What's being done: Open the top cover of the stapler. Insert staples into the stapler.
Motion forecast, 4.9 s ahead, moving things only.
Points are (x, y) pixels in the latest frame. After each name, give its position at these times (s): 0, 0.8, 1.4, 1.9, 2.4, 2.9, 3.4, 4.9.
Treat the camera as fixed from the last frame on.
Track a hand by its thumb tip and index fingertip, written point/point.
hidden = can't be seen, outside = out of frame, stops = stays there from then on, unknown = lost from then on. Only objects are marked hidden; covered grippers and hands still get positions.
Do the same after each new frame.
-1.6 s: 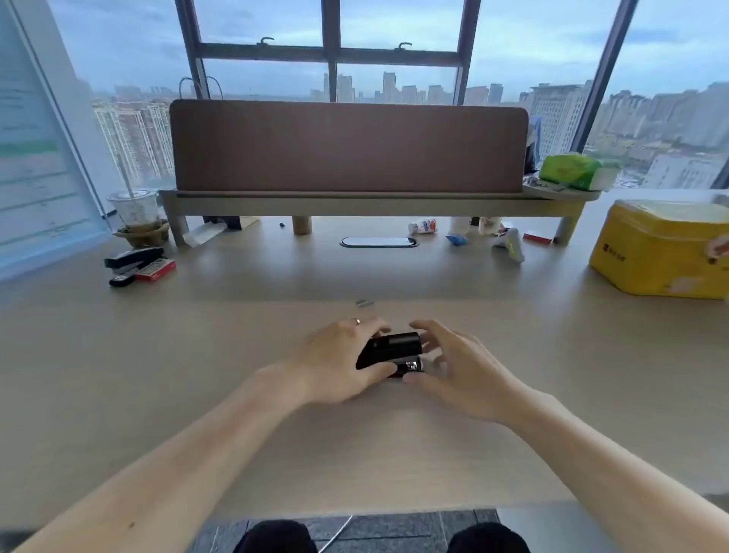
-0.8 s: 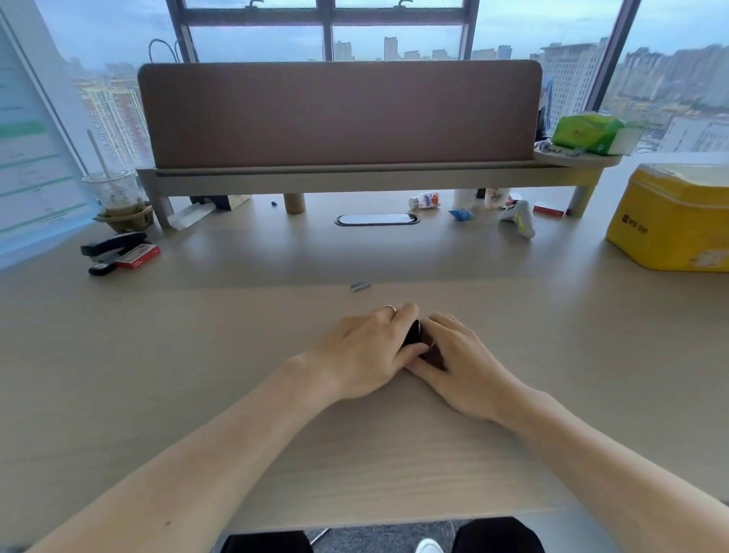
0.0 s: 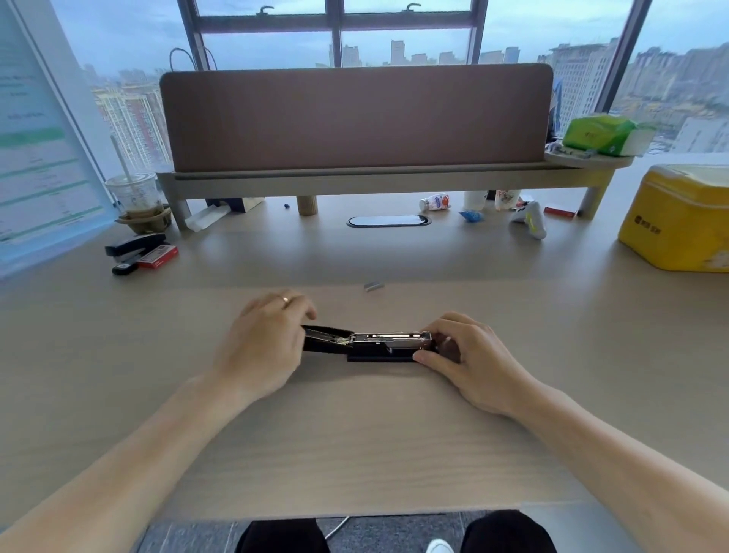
black stapler: (376, 345) (378, 343) (378, 343) (378, 343) (378, 343) (378, 343) (378, 343) (392, 347)
strip of staples: (374, 286) (374, 286) (378, 284) (380, 287) (384, 292) (388, 285) (397, 298) (411, 325)
left hand: (296, 320)/(310, 320) (375, 288)/(367, 276) (372, 284)/(373, 282) (391, 295)/(394, 293) (377, 288)/(379, 294) (381, 288)/(381, 290) (392, 305)/(391, 298) (401, 332)/(406, 329)
right hand: (417, 353)/(419, 346) (426, 307)/(421, 316) (428, 302)/(423, 296) (385, 288)/(382, 290) (394, 297)/(389, 298) (393, 278)/(390, 294) (404, 303)/(407, 297) (413, 347)/(419, 333)

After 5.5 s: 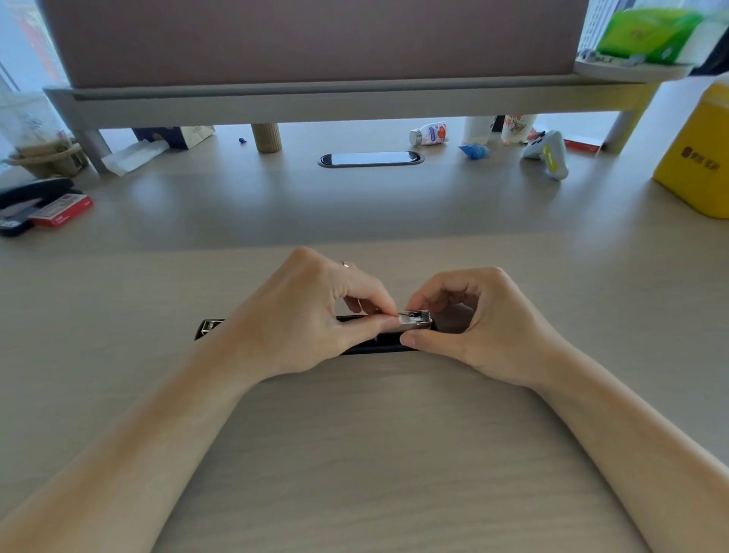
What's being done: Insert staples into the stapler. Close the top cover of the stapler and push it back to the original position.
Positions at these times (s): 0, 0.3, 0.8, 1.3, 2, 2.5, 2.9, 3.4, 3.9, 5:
black stapler: (376, 335) (376, 324) (374, 331) (373, 331) (374, 330) (371, 326) (373, 325) (350, 332) (364, 332) (405, 324)
left hand: (393, 325)/(397, 321) (410, 331)/(421, 312) (405, 332)/(427, 316) (405, 328)/(427, 312) (400, 324)/(413, 319) (401, 323)/(408, 312) (399, 331)/(407, 322) (288, 352)/(299, 327) (326, 319)/(350, 264) (424, 255)/(400, 305)
right hand: (403, 333)/(410, 313) (399, 332)/(412, 316) (403, 335)/(416, 295) (400, 335)/(414, 295) (401, 335)/(415, 294) (402, 335)/(416, 294) (400, 337)/(414, 296) (402, 337)/(413, 319) (401, 339)/(414, 328) (403, 337)/(419, 264)

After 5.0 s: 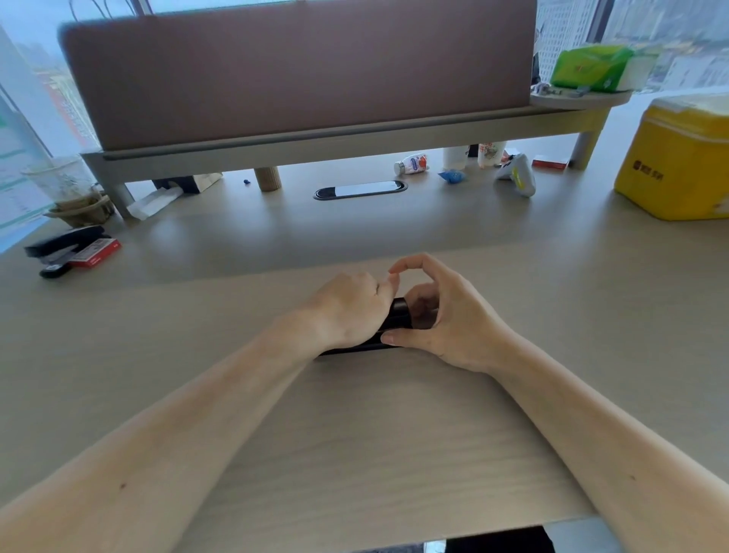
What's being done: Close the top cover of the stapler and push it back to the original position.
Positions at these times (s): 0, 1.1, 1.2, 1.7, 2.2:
black stapler: (382, 326) (317, 281) (300, 257) (293, 205) (301, 197)
left hand: (397, 269)/(376, 310) (310, 294)/(292, 278) (294, 270)/(278, 255) (290, 215)/(276, 204) (301, 207)/(287, 191)
right hand: (384, 339)/(393, 278) (372, 333)/(384, 279) (358, 313)/(373, 266) (336, 278)/(343, 243) (335, 277)/(342, 241)

